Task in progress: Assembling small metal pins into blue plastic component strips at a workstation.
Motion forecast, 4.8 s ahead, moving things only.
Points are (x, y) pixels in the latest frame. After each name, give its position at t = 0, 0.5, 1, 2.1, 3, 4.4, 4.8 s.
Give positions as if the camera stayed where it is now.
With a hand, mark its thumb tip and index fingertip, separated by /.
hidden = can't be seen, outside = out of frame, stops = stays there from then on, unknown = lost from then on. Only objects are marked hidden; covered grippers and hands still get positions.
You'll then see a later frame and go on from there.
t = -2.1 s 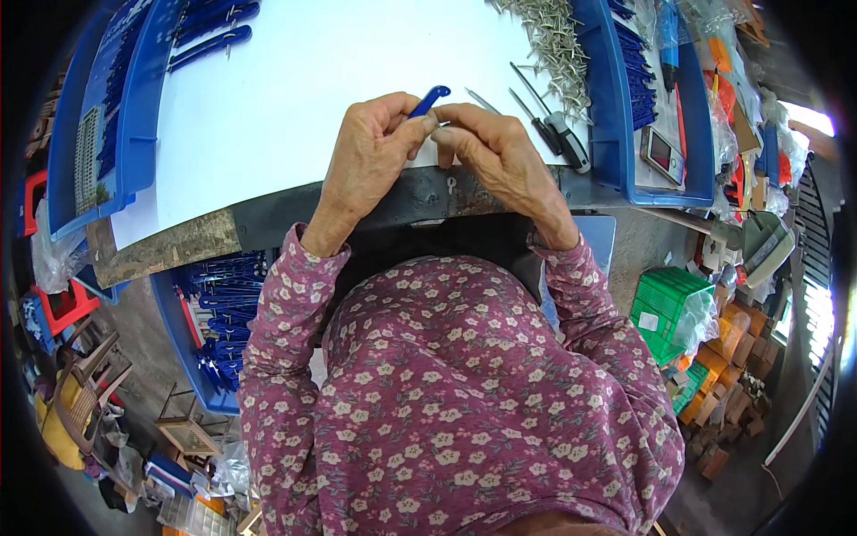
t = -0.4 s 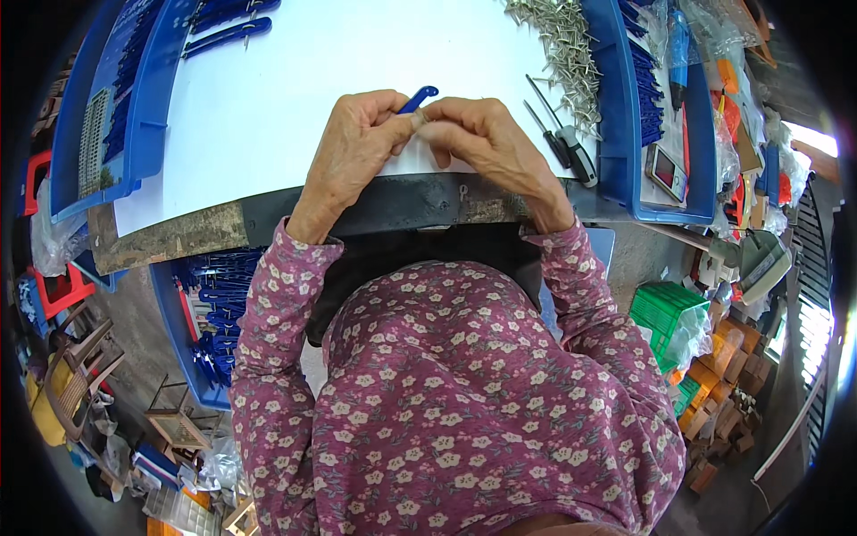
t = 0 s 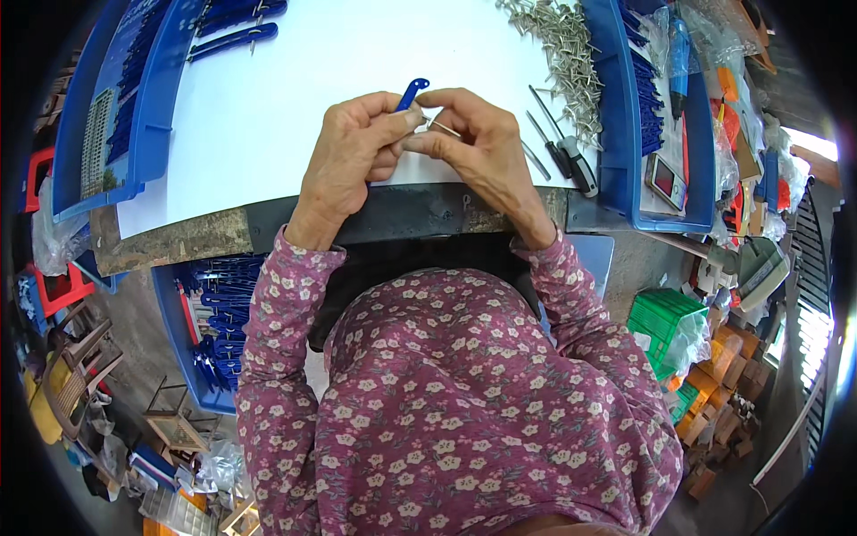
blue plastic strip: (407, 99) (405, 110) (400, 126) (434, 103) (439, 116) (424, 127) (423, 126)
metal pin with disc: (434, 123) (450, 112) (435, 106) (437, 121) (447, 125) (424, 142) (426, 141)
left hand: (414, 114)/(421, 121) (408, 102)/(431, 107) (393, 97)/(425, 99) (431, 116)/(446, 113) (444, 129)/(450, 115) (432, 144)/(439, 130) (431, 140)/(435, 125)
right hand: (415, 141)/(421, 111) (436, 121)/(438, 101) (440, 121)/(429, 110) (446, 123)/(435, 130) (449, 144)/(440, 146) (427, 152)/(420, 161) (428, 149)/(420, 154)

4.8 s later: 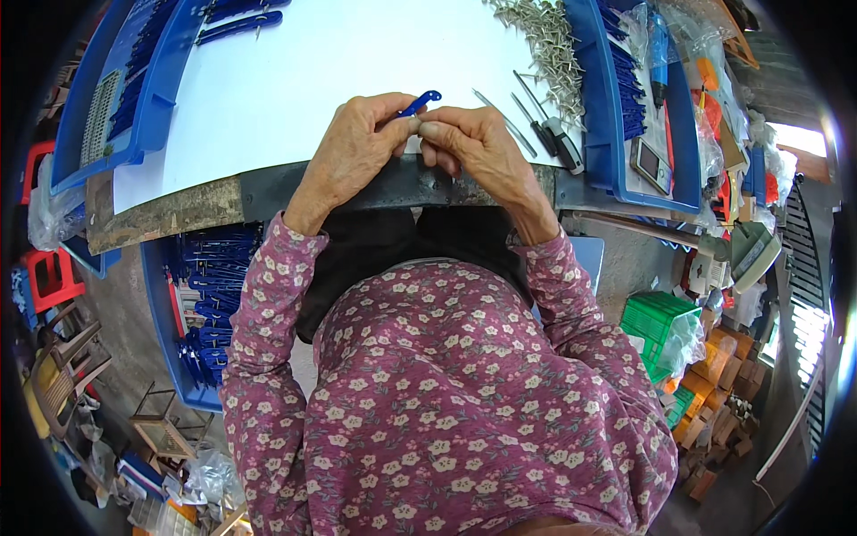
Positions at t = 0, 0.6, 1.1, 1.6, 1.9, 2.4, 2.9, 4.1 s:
blue plastic strip: (414, 107) (415, 102) (426, 100) (441, 88) (438, 97) (438, 101) (442, 105) (456, 105)
metal pin with disc: (416, 121) (418, 114) (426, 111) (442, 105) (449, 106) (448, 107) (450, 111) hidden
left hand: (421, 118)/(425, 109) (424, 113)/(428, 103) (434, 110)/(435, 100) (437, 104)/(438, 90) (440, 104)/(438, 94) (431, 110)/(431, 97) (431, 112)/(435, 100) (441, 111)/(444, 101)
right hand: (419, 125)/(411, 133) (420, 121)/(414, 126) (423, 120)/(423, 129) (450, 111)/(439, 108) (443, 116)/(441, 98) (437, 120)/(437, 100) (446, 122)/(438, 105) (445, 115)/(446, 98)

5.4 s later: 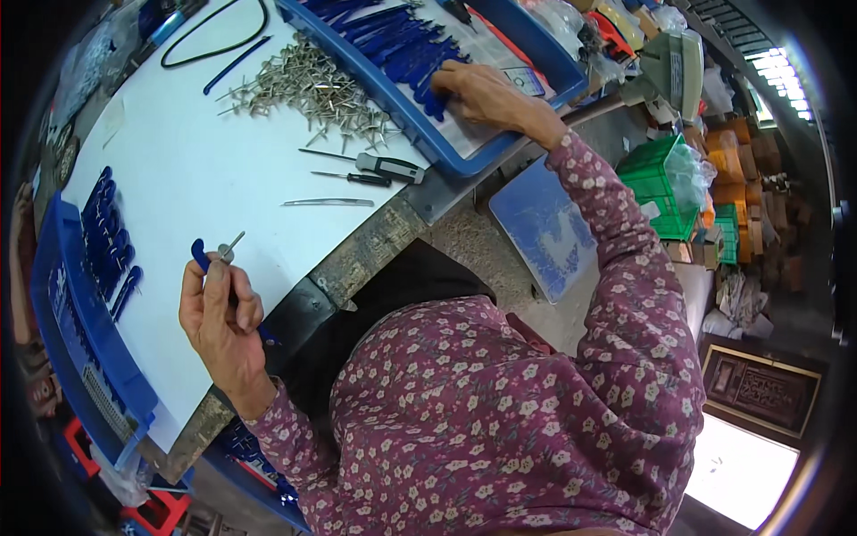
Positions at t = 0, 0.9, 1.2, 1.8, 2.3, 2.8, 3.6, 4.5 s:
blue plastic strip: (202, 260) (232, 243) (241, 244) (227, 261) (225, 258) (232, 269) (237, 282) (246, 289)
metal pin with disc: (228, 251) (258, 237) (267, 238) (251, 254) (249, 250) (256, 261) (237, 243) (257, 248)
blue plastic strip: hidden hidden hidden hidden hidden (436, 115) (441, 57) (295, 232)
left hand: (212, 264)/(220, 257) (243, 245)/(245, 248) (251, 245)/(254, 247) (236, 263)/(240, 263) (235, 260)/(238, 259) (241, 272)/(245, 271) (222, 261)/(235, 227) (245, 256)/(258, 244)
right hand: (449, 97)/(439, 86) (439, 112)/(429, 94) (432, 110)/(418, 95) (446, 107)/(438, 93) (448, 104)/(439, 95) (448, 113)/(439, 107) (445, 54)/(431, 30) (281, 202)/(258, 214)

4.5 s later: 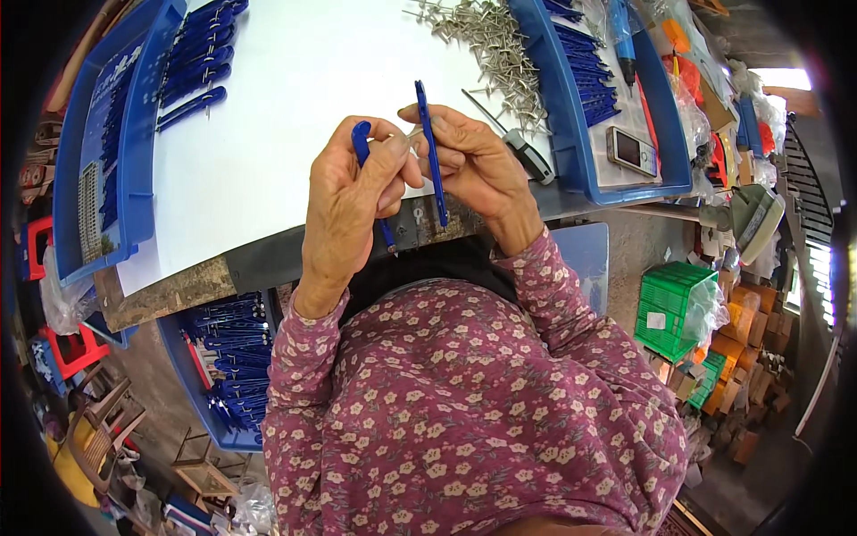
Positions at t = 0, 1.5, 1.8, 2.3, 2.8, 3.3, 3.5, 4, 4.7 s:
blue plastic strip: (367, 167) (347, 163) (343, 162) (353, 170) (321, 118) (323, 115) (323, 116) (328, 134) (361, 94)
metal pin with disc: (407, 138) (381, 134) (376, 136) (376, 110) (350, 102) (345, 93) (345, 92) hidden hidden
blue plastic strip: (431, 151) (412, 158) (409, 156) (412, 118) (403, 110) (401, 101) (402, 101) (406, 116) (384, 38)
left hand: (394, 137)/(406, 137) (369, 137)/(392, 125) (362, 139)/(388, 127) (360, 111)/(382, 105) (371, 95)/(368, 94) (370, 83)/(378, 81) (369, 80)/(378, 78) (367, 86)/(377, 87) (389, 84)/(389, 89)
right hand: (441, 117)/(404, 113) (413, 130)/(394, 116) (410, 131)/(395, 121) (407, 105)/(398, 97) (389, 87)/(380, 84) (391, 74)/(376, 64) (392, 78)/(380, 63) (414, 93)/(383, 62) (396, 63)/(405, 96)

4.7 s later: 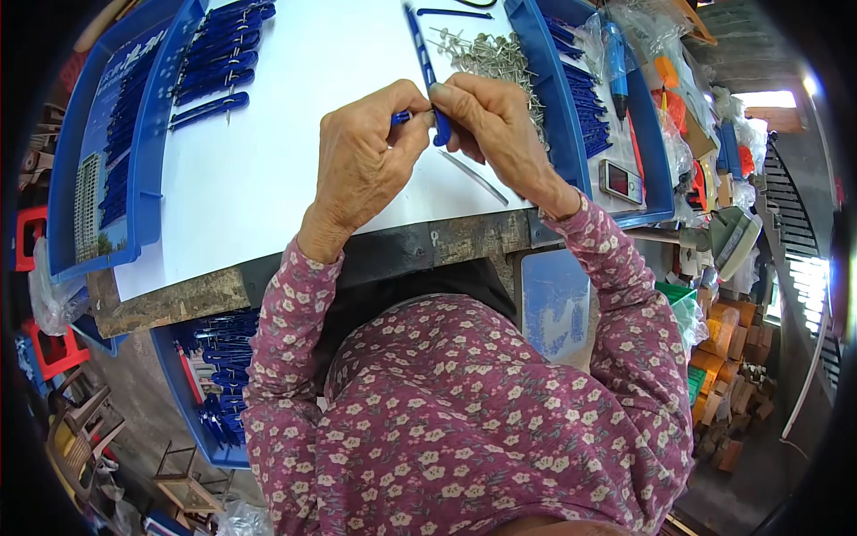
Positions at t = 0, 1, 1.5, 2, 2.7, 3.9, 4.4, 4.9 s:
blue plastic strip: (399, 119) (343, 92) (349, 90) (358, 101) (387, 167) (387, 161) (408, 151) (388, 155)
metal pin with disc: hidden (364, 95) (373, 88) (390, 96) hidden (398, 108) (416, 108) (408, 112)
blue plastic strip: (426, 70) (439, 112) (424, 89) (432, 94) (416, 141) (430, 132) (431, 142) (433, 144)
left hand: (427, 113)/(424, 117) (397, 86)/(393, 90) (409, 86)/(406, 88) (418, 102)/(415, 103) (378, 112)/(381, 112) (379, 112)/(399, 104) (417, 124)/(429, 111) (393, 122)/(417, 107)
right hand: (437, 95)/(437, 125) (446, 77)/(411, 133) (442, 85)/(407, 109) (449, 89)/(412, 91) (406, 155)/(418, 180) (422, 133)/(438, 164) (429, 133)/(422, 164) (434, 135)/(426, 157)

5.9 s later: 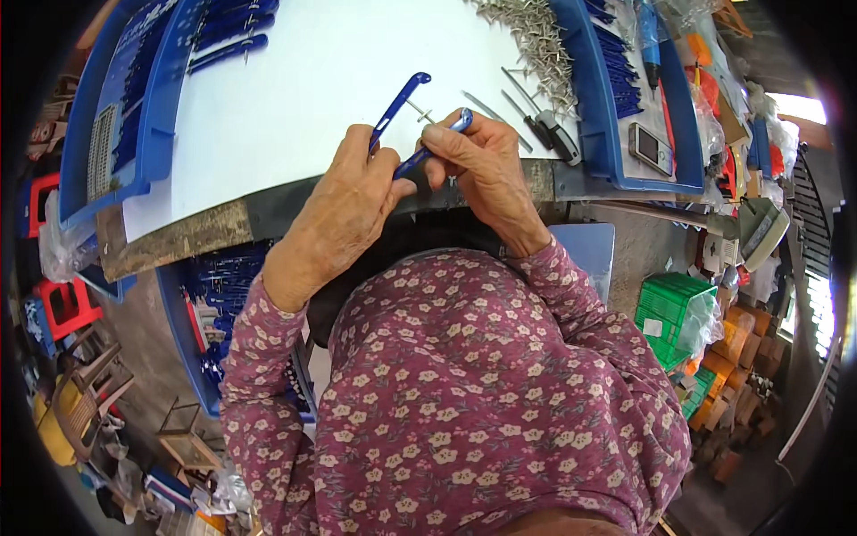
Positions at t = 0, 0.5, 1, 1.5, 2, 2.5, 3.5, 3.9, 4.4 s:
blue plastic strip: (390, 114) (357, 175) (357, 171) (366, 171) (362, 179) (362, 177) (365, 177) (327, 188) (360, 181)
metal pin with disc: (424, 115) (395, 183) (396, 185) (402, 183) (404, 186) (405, 186) (404, 186) (367, 195) (401, 193)
blue plastic strip: (426, 151) (392, 206) (378, 204) (380, 205) (385, 209) (384, 208) (383, 208) (343, 217) (375, 212)
left hand: (404, 189)/(388, 172) (359, 217)/(351, 203) (342, 207)/(331, 198) (333, 210)/(336, 195) (333, 217)/(340, 204) (334, 214)/(336, 199) (333, 217)/(333, 206) (291, 229)/(291, 219) (321, 218)/(322, 204)
right hand: (438, 128)/(431, 135) (410, 219)/(387, 150) (409, 223)/(398, 152) (413, 221)/(408, 147) (421, 224)/(403, 150) (423, 224)/(407, 151) (423, 228)/(407, 152) (381, 233)/(363, 161) (409, 229)/(399, 163)

